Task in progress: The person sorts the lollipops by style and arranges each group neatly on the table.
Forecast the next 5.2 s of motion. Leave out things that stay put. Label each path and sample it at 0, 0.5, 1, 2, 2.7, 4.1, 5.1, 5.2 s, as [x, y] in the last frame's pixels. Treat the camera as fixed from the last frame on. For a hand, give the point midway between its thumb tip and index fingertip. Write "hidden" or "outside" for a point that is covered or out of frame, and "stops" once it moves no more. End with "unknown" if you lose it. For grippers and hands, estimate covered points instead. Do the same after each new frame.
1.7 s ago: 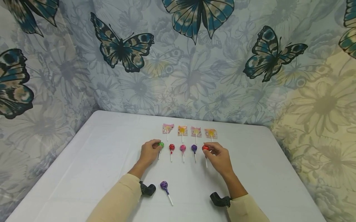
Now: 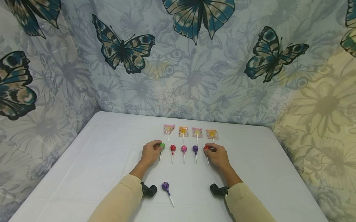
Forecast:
right hand: [210, 148] [210, 148] [211, 147] [212, 143] [193, 158] [170, 181] [170, 188] [170, 187]

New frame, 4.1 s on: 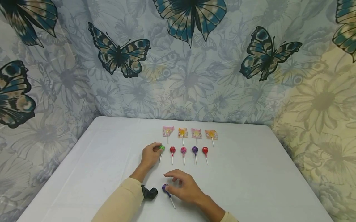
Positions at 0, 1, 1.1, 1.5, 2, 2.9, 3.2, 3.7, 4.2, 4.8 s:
purple round lollipop: [165, 189] [166, 189] [167, 187] [168, 183] [177, 169] [205, 149] [212, 145] [215, 146] [215, 149] [214, 150]
right hand: [169, 182] [169, 190] [169, 189] [170, 184] [181, 168] [210, 148] [216, 144] [220, 145] [220, 147] [219, 148]

